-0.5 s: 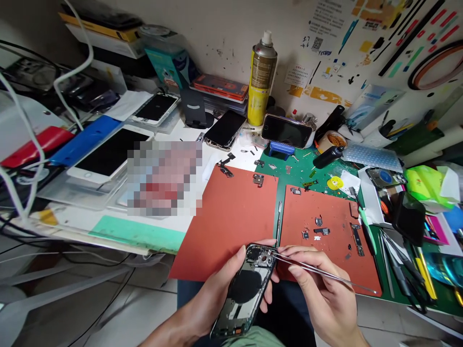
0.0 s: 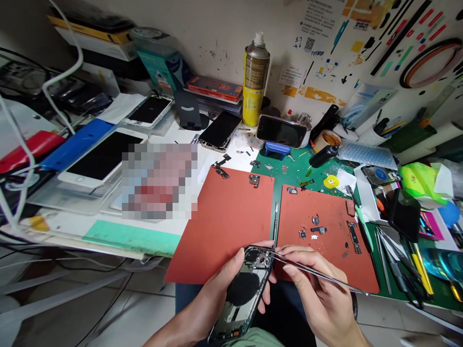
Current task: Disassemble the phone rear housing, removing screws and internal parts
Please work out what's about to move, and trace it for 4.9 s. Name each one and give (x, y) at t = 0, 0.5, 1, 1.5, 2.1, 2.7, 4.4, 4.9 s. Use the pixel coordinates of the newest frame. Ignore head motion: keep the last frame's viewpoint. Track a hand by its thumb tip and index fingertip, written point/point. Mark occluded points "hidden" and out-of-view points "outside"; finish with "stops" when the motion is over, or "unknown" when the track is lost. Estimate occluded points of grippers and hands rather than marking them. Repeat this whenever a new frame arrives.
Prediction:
metal tweezers: (318, 274) (318, 266) (308, 239) (309, 238) (315, 254) (308, 239) (360, 181) (353, 180)
right hand: (291, 268)/(283, 261) (291, 263)/(283, 259) (287, 243)/(282, 251) (290, 242)/(284, 248) (289, 255)/(282, 255) (288, 247)/(284, 253) (339, 187)/(351, 193) (332, 188)/(343, 193)

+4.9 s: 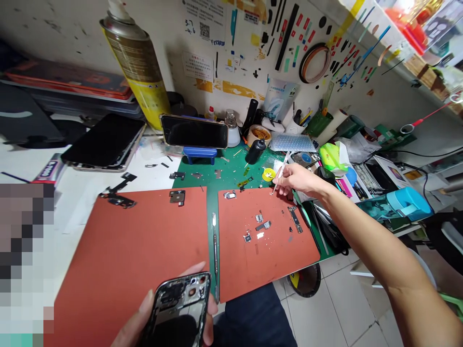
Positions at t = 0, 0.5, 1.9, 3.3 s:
metal tweezers: (282, 172) hidden (261, 300) (254, 292)

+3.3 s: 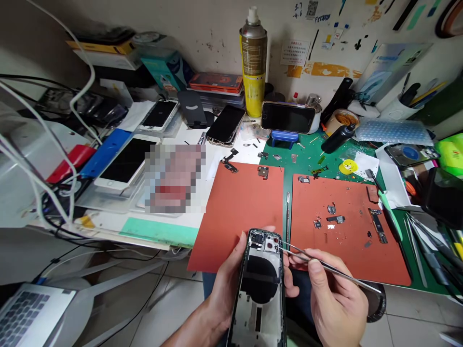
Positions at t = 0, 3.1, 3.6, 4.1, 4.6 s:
phone rear housing: (260, 292) (266, 279) (259, 272) (259, 272) (256, 274)
silver screwdriver with red cap: hidden (350, 312) (299, 297) (348, 299) (302, 264)
left hand: (245, 233)/(274, 228) (253, 240)/(259, 220) (224, 264)/(222, 228) (234, 252)/(244, 233) (233, 252)/(243, 242)
right hand: (309, 262)/(307, 253) (317, 305)/(303, 308) (276, 288)/(294, 311) (352, 288)/(333, 290) (298, 271)/(283, 253)

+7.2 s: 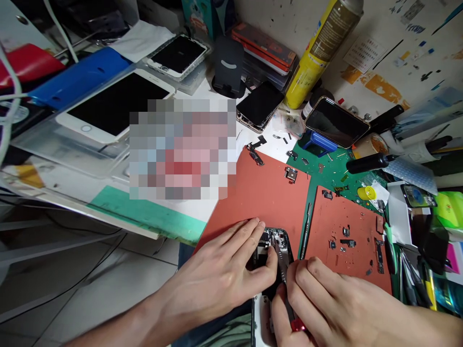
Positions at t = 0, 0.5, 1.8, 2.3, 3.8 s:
left hand: (253, 260)/(271, 253) (257, 261)/(267, 259) (256, 259)/(267, 258) (256, 260)/(266, 261) (250, 271)/(272, 268)
right hand: (304, 301)/(286, 289) (286, 308)/(279, 296) (289, 309)/(275, 299) (287, 306)/(280, 292) (296, 301)/(286, 289)

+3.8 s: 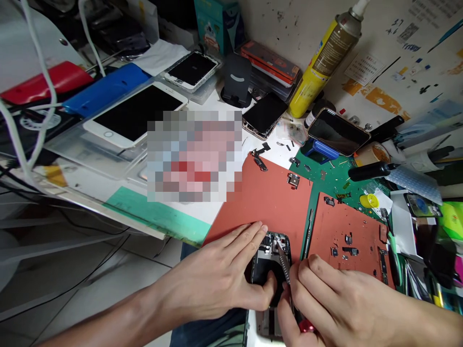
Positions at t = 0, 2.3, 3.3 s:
phone rear housing: (270, 288) hidden (322, 251)
silver screwdriver with red cap: (291, 284) (412, 276) (427, 294)
left hand: (252, 275)/(273, 272) (359, 255)/(354, 250) (379, 219)/(366, 222)
right hand: (297, 306)/(287, 293) (422, 280)/(419, 280) (438, 296)/(431, 298)

